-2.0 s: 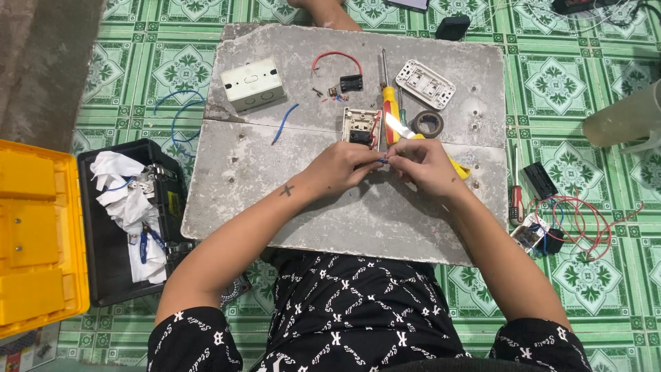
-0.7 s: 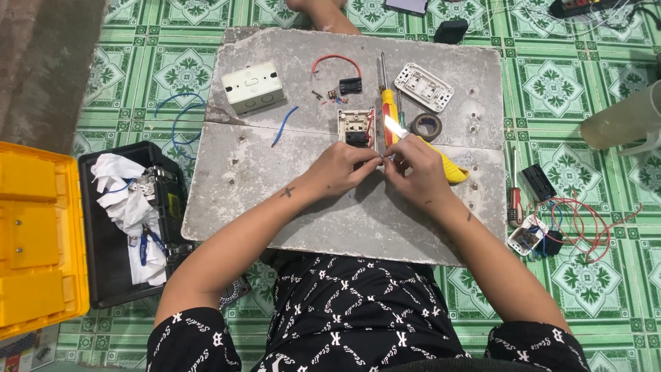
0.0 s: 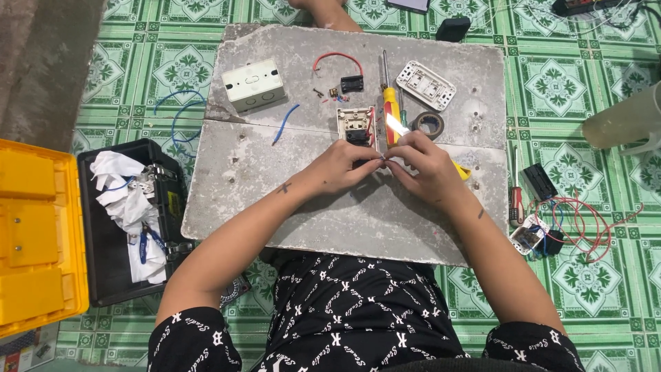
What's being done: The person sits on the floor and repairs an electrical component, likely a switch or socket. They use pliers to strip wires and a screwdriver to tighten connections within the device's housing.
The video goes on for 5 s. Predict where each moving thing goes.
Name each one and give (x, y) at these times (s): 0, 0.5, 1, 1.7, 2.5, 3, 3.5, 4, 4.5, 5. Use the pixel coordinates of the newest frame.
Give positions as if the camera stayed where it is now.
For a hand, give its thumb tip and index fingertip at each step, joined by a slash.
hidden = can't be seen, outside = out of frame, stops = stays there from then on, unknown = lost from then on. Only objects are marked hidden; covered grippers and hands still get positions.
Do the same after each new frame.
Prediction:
blue-handled cutting pliers: (147, 240) (147, 240) (147, 240) (147, 240) (147, 240) (147, 240) (147, 240) (147, 240) (148, 237) (102, 198)
left hand: (378, 161)/(376, 171) (378, 164)/(378, 169) (379, 169)/(379, 166) (377, 167)/(378, 163) (376, 165)/(377, 161) (371, 158)/(368, 150) (196, 165)/(198, 159) (166, 245)/(147, 239) (175, 247)/(153, 242) (149, 210)/(125, 191)
right hand: (389, 160)/(387, 153) (389, 163)/(388, 158) (391, 166)/(386, 163) (388, 166)/(387, 160) (388, 166)/(385, 156) (392, 169)/(389, 158) (402, 168)/(398, 161) (397, 164)/(394, 160) (393, 167)/(390, 163) (395, 172)/(390, 168)

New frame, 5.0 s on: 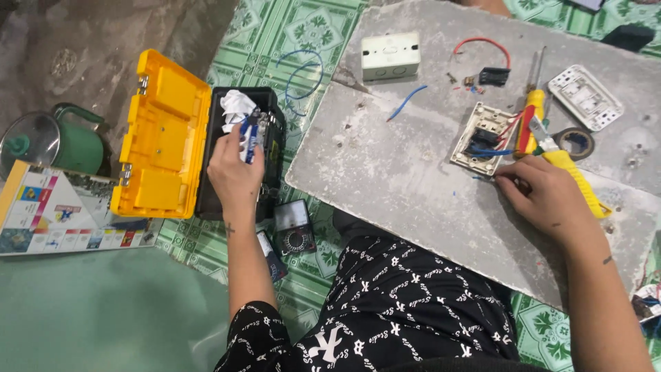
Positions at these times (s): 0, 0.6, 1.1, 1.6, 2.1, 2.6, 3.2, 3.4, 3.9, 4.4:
blue-handled cutting pliers: (251, 132) (482, 163) (574, 170) (546, 196) (527, 207) (545, 192) (563, 174) (554, 174) (530, 181) (537, 166)
left hand: (254, 148)/(240, 125) (437, 179)/(443, 138) (546, 206)/(581, 125) (487, 167)/(495, 144) (476, 197)/(464, 189) (497, 197)/(481, 191) (502, 177)/(485, 178) (504, 178)/(504, 165) (497, 171)/(513, 153) (487, 163)/(489, 147)
right hand: (504, 183)/(499, 176) (505, 178)/(506, 168) (548, 189)/(529, 148) (584, 146)/(550, 150) (532, 151)/(522, 140) (573, 152)/(547, 125) (528, 185)/(514, 167) (513, 184)/(502, 180) (496, 195)/(489, 196) (505, 180)/(506, 155)

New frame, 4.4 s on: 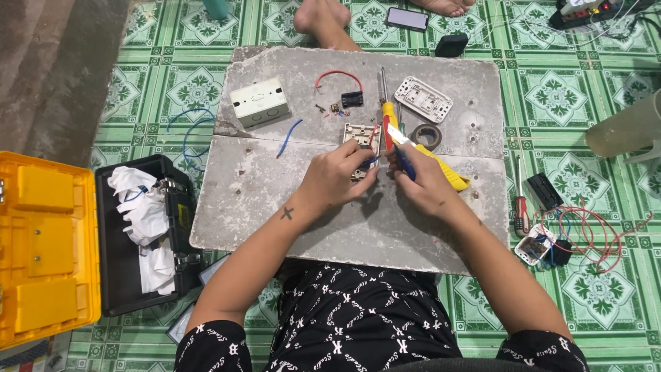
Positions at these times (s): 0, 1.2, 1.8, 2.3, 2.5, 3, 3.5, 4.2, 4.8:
blue-handled cutting pliers: (401, 159) (381, 170) (382, 170) (381, 172) (382, 171) (382, 172) (382, 173) (400, 164) (404, 163)
left hand: (373, 167)/(371, 154) (367, 171)/(376, 163) (366, 171)/(376, 163) (370, 172)/(378, 167) (371, 173)/(377, 165) (374, 173)/(379, 168) (375, 174)/(380, 170) (372, 168)/(380, 163) (370, 166)/(377, 160)
right hand: (395, 177)/(388, 157) (385, 182)/(377, 150) (383, 181)/(380, 153) (380, 177)/(381, 157) (380, 175)/(380, 151) (380, 175)/(385, 160) (382, 177)/(388, 163) (398, 168)/(397, 136) (399, 166)/(396, 133)

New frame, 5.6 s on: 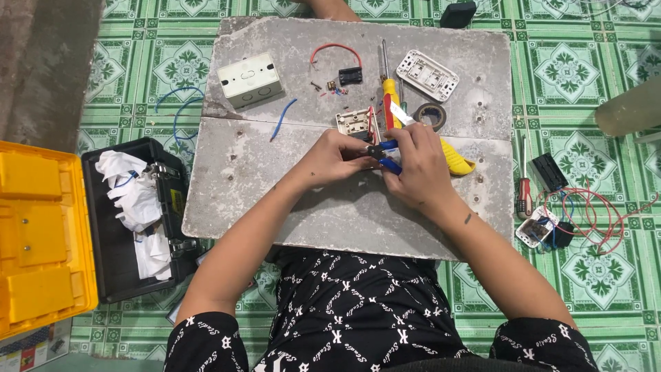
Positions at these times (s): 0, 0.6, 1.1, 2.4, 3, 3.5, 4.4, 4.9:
right hand: (380, 162)/(387, 132) (381, 165)/(390, 146) (384, 165)/(395, 151) (382, 165)/(395, 151) (378, 158)/(391, 143) (384, 159)/(391, 144) (386, 162)/(393, 146) (390, 153)/(392, 131)

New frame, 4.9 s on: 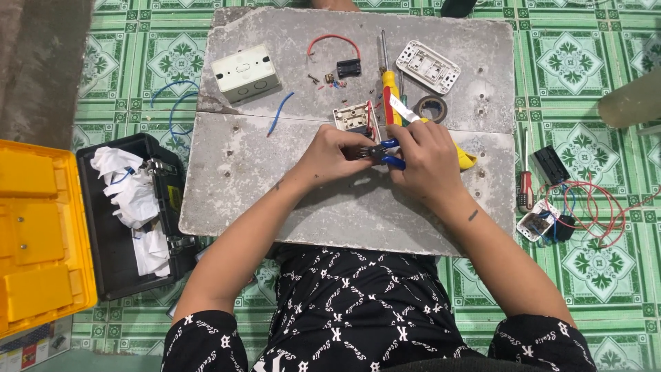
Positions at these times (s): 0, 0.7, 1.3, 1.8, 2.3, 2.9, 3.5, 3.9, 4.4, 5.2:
cream switch plate with black module and wires: (356, 128) (356, 130) (356, 129) (358, 129) (358, 130) (360, 129) (361, 129) (358, 129) (361, 142) (361, 147)
blue-handled cutting pliers: (387, 153) (389, 155) (389, 156) (388, 154) (388, 154) (389, 155) (389, 153) (394, 149) (474, 104) (489, 153)
right hand: (390, 147)/(392, 125) (396, 154)/(386, 120) (391, 156)/(394, 137) (394, 154)/(387, 126) (394, 153)/(392, 126) (391, 156)/(396, 139) (391, 158)/(386, 116) (391, 158)/(395, 113) (464, 104)/(482, 105) (416, 136)/(417, 118)

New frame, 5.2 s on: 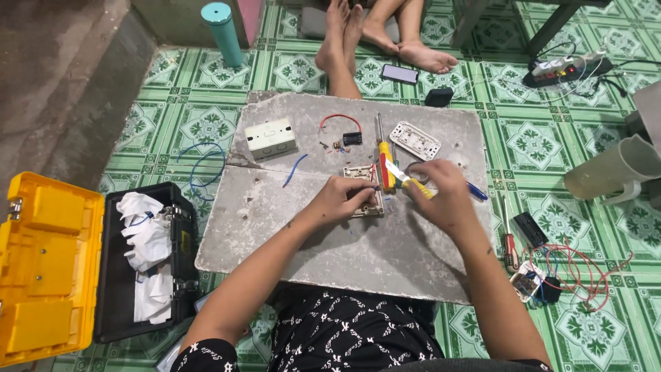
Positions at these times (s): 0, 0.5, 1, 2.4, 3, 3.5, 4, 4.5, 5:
blue-handled cutting pliers: (472, 188) (472, 188) (472, 188) (472, 188) (452, 187) (452, 164) (409, 204) (287, 213) (176, 270)
left hand: (370, 192)/(379, 190) (370, 196)/(377, 202) (370, 198)/(378, 205) (362, 196)/(364, 203) (358, 173)/(366, 174) (355, 165)/(364, 168) (400, 227)/(402, 164) (292, 198)/(299, 182) (187, 266)/(173, 280)
right hand: (409, 183)/(410, 168) (388, 194)/(381, 190) (386, 196)/(380, 194) (394, 179)/(391, 167) (442, 195)/(451, 184) (444, 174)/(448, 155) (388, 208)/(393, 180) (385, 228)/(378, 215) (479, 244)/(487, 218)

